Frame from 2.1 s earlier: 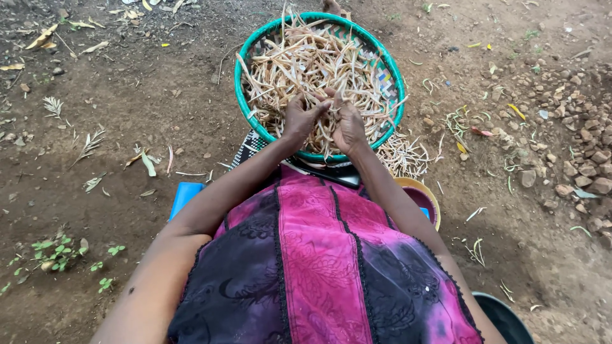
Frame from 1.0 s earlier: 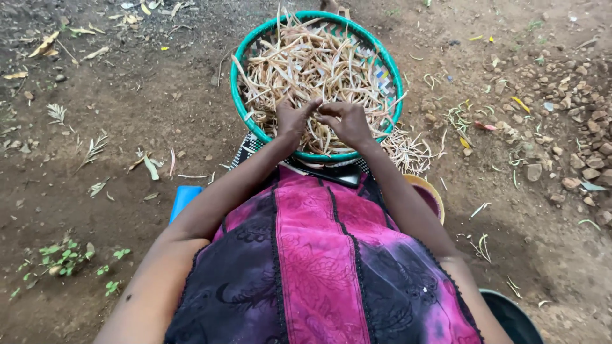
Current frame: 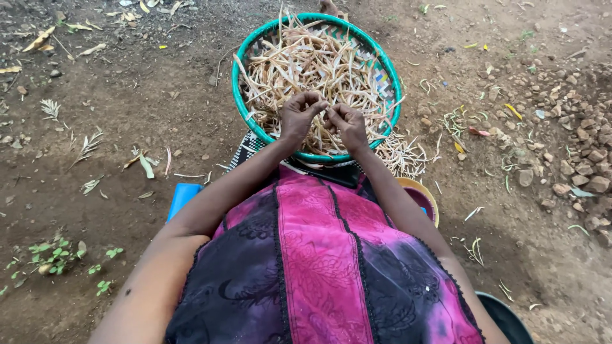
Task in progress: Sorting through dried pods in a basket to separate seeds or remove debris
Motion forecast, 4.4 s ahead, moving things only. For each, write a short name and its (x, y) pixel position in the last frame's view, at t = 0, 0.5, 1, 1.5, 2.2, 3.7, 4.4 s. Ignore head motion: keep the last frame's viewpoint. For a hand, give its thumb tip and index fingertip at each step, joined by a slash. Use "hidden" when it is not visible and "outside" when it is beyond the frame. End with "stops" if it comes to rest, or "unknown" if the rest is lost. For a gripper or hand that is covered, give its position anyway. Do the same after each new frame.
handful of dried pod husks: hidden hidden hidden hidden hidden (327, 84) (332, 70)
left hand: (329, 101)/(324, 100) (328, 104)/(320, 103) (332, 104)/(325, 104) (329, 105)/(319, 109) (314, 97)/(310, 99) (295, 95)/(299, 95) (311, 64)/(318, 66)
right hand: (328, 111)/(325, 116) (320, 116)/(323, 111) (327, 114)/(328, 111) (329, 111)/(328, 114) (320, 114)/(320, 115) (329, 94)/(331, 96) (328, 79)/(322, 75)

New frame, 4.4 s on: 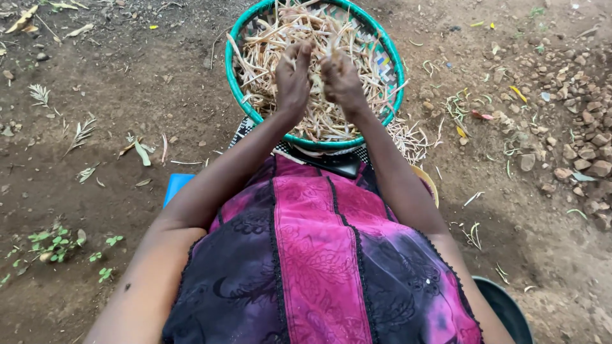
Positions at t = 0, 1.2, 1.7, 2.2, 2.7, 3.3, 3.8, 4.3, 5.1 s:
handful of dried pod husks: (331, 52) (363, 93) (349, 74) (344, 87) (348, 92) (458, 32) hidden hidden hidden
small bunch of dried pod husks: hidden hidden hidden hidden hidden hidden hidden (334, 71) (351, 76)
left hand: (308, 45)/(316, 47) (309, 112)/(315, 105) (330, 87)/(331, 87) (328, 85)/(330, 93) (321, 86)/(324, 82) (329, 110)/(333, 97) (332, 124)/(324, 114) (325, 116)/(324, 112) (310, 80)/(310, 83)
right hand: (326, 61)/(320, 57) (360, 107)/(363, 99) (331, 71)/(339, 74) (330, 77)/(338, 81) (340, 67)/(340, 82) (444, 25)/(472, 19) (334, 112)/(335, 112) (332, 83)/(337, 71) (343, 84)/(352, 87)

